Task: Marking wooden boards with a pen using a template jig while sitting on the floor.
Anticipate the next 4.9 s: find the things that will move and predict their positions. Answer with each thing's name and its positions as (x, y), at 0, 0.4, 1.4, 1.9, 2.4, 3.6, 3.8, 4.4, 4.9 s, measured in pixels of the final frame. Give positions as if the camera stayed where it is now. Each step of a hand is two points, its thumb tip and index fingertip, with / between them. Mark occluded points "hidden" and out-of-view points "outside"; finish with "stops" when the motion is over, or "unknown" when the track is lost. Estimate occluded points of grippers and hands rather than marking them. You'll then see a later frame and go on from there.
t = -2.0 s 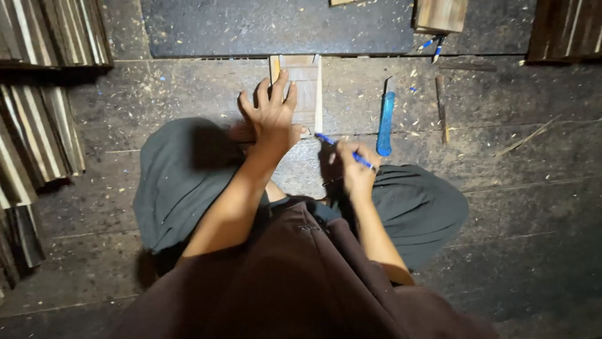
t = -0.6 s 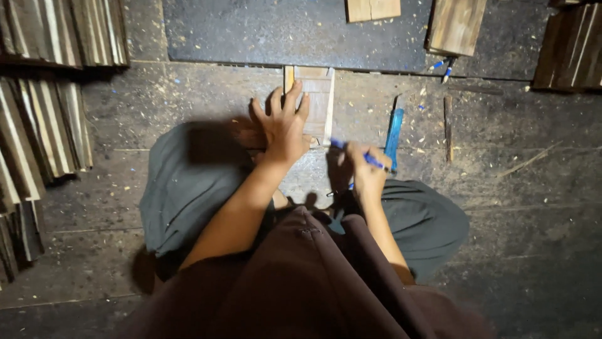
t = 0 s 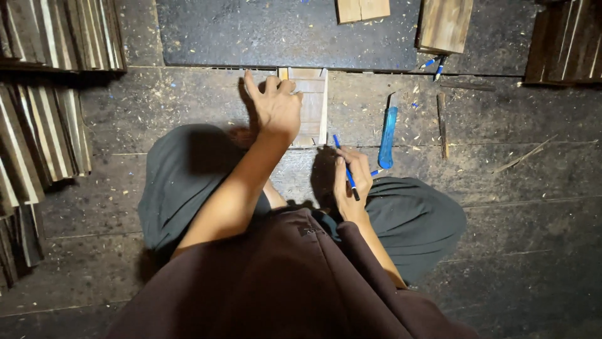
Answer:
blue pen: (346, 168) (349, 155) (331, 149) (332, 149) (344, 150) (295, 160) (292, 131) (302, 178) (298, 176)
left hand: (314, 94)/(310, 74) (299, 103)/(297, 71) (296, 104)/(304, 79) (297, 102)/(303, 78) (304, 88)/(302, 56) (307, 89)/outside (305, 89)/outside (306, 89)/(311, 1) (294, 83)/(310, 3)
right hand: (342, 158)/(337, 151) (336, 155)/(339, 140) (317, 147)/(321, 134) (317, 144)/(322, 131) (332, 145)/(337, 131) (290, 149)/(288, 136) (286, 133)/(286, 110) (292, 173)/(293, 159) (287, 112)/(286, 106)

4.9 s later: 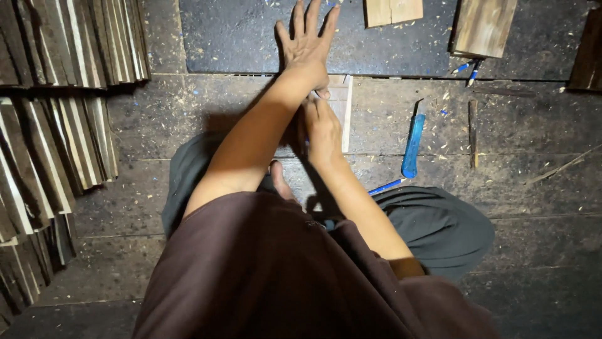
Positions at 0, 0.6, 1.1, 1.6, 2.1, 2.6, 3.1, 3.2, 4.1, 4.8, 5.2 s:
blue pen: (317, 187) (313, 183) (384, 159) (354, 99) (348, 83) (357, 60) (363, 66) (379, 66) (345, 63) (345, 186) (337, 186)
left hand: (314, 89)/(334, 5) (325, 97)/(336, 8) (330, 100)/(329, 103) (322, 135)/(326, 105) (321, 120)/(322, 113) (324, 121)/(331, 106) (322, 119)/(332, 109) (321, 122)/(330, 106) (322, 119)/(329, 115) (303, 132)/(327, 106) (304, 133)/(327, 107)
right hand: (307, 122)/(306, 115) (314, 180)/(310, 166) (373, 146)/(373, 146) (340, 90)/(342, 87) (327, 79)/(331, 80) (339, 68)/(345, 74) (353, 70)/(352, 74) (359, 62)/(367, 73) (354, 78)/(341, 72) (335, 174)/(334, 172) (327, 179)/(323, 180)

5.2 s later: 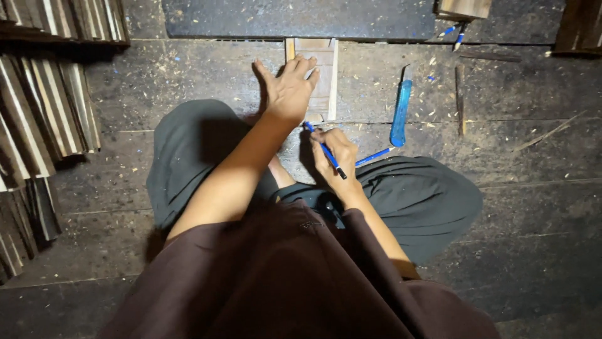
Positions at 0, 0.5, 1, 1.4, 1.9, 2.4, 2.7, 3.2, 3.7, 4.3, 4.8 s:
blue pen: (325, 150) (324, 151) (342, 156) (318, 156) (331, 147) (307, 109) (292, 85) (289, 73) (324, 148) (365, 129) (365, 130)
thin tapered template jig: (315, 80) (315, 80) (315, 80) (315, 80) (315, 80) (315, 80) (315, 80) (315, 80) (315, 80) (365, 93) (369, 99)
wooden board with pale edges: (311, 80) (311, 80) (311, 80) (311, 80) (311, 80) (311, 80) (311, 80) (311, 80) (311, 80) (311, 81) (302, 94)
left hand: (293, 102)/(315, 74) (293, 103)/(317, 75) (291, 105)/(316, 75) (294, 98)/(318, 67) (301, 84)/(322, 71) (327, 89)/(331, 74) (333, 79)/(332, 73) (349, 75)/(330, 65) (305, 64)/(309, 64) (330, 104)/(300, 64) (316, 138)/(287, 67)
right hand: (315, 143)/(312, 144) (315, 141)/(316, 139) (332, 140)/(331, 140) (310, 143)/(313, 150) (322, 139)/(321, 135) (297, 155)/(296, 152) (294, 148)/(295, 145) (294, 154)/(299, 150) (321, 137)/(325, 136) (345, 120)/(372, 109) (343, 116)/(373, 105)

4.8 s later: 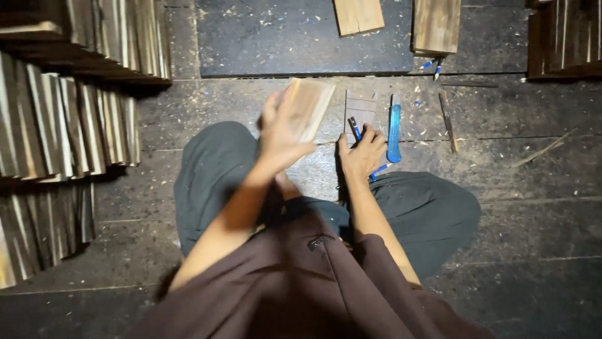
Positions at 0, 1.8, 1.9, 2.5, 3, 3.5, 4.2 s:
blue pen: (362, 148) (426, 63) (437, 53) (459, 61) (430, 91) (392, 81) (351, 122)
brown wooden board with orange streak: (436, 22) (436, 22) (436, 22) (438, 15) (375, 86) (328, 118) (320, 103)
right hand: (342, 137)/(367, 126) (406, 61)/(445, 62) (421, 44)/(448, 59) (447, 42)/(456, 50) (409, 78)/(413, 70) (368, 79)/(371, 70) (321, 128)/(331, 120)

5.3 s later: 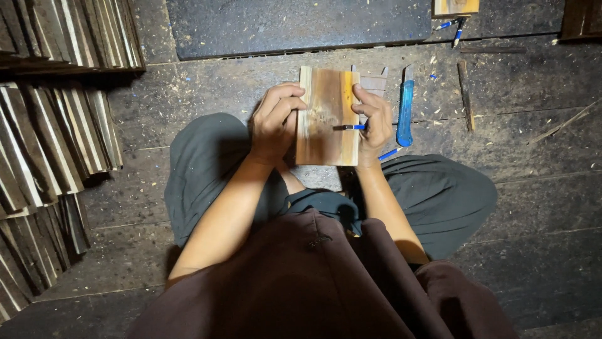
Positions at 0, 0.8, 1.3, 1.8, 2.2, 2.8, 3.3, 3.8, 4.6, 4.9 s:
blue pen: (357, 127) (357, 108) (358, 108) (362, 112) (341, 124) (355, 119) (307, 127) (334, 139) (336, 124) (341, 114)
brown wooden board with orange streak: (328, 117) (316, 90) (316, 90) (322, 84) (294, 85) (306, 89) (288, 95) (293, 95) (299, 86) (298, 86)
left hand: (296, 97)/(302, 108) (296, 104)/(294, 88) (292, 110)/(291, 91) (301, 94)/(304, 89) (293, 71)/(300, 81) (294, 88)/(294, 69) (285, 90)/(279, 88) (273, 90)/(262, 71) (279, 111)/(276, 75) (277, 130)/(288, 79)
right hand: (336, 113)/(354, 109) (334, 107)/(339, 101) (337, 108)/(342, 100) (329, 112)/(343, 97) (318, 118)/(324, 109) (329, 118)/(335, 104) (283, 139)/(300, 109) (314, 125)/(317, 124) (316, 118)/(325, 105) (317, 115)/(333, 104)

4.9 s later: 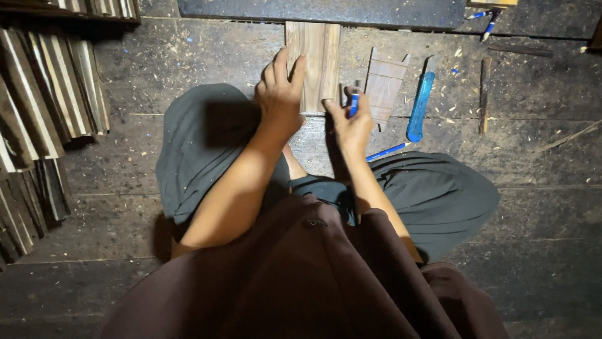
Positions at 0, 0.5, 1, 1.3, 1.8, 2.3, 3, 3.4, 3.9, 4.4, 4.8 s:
blue pen: (354, 104) (388, 101) (331, 111) (319, 94) (334, 115) (332, 105) (336, 105) (326, 104) (340, 117) (354, 105) (358, 109)
thin tapered template jig: (385, 87) (383, 88) (316, 92) (305, 74) (311, 72) (314, 67) (313, 69) (313, 70) (377, 78) stops
left hand: (283, 112)/(303, 58) (281, 99)/(300, 54) (279, 64)/(267, 32) (284, 72)/(278, 44) (293, 82)/(288, 51) (297, 82)/(291, 50) (292, 82)/(288, 51) (279, 78)/(286, 47) (282, 78)/(288, 52) (285, 77)/(286, 51) (291, 58)/(287, 64)
right hand: (328, 102)/(346, 92) (357, 112)/(395, 93) (306, 121)/(333, 94) (291, 101)/(322, 79) (316, 111)/(331, 96) (315, 104)/(330, 88) (314, 109)/(333, 89) (298, 103)/(326, 75) (332, 103)/(343, 90) (335, 107)/(345, 89) (331, 101)/(336, 81)

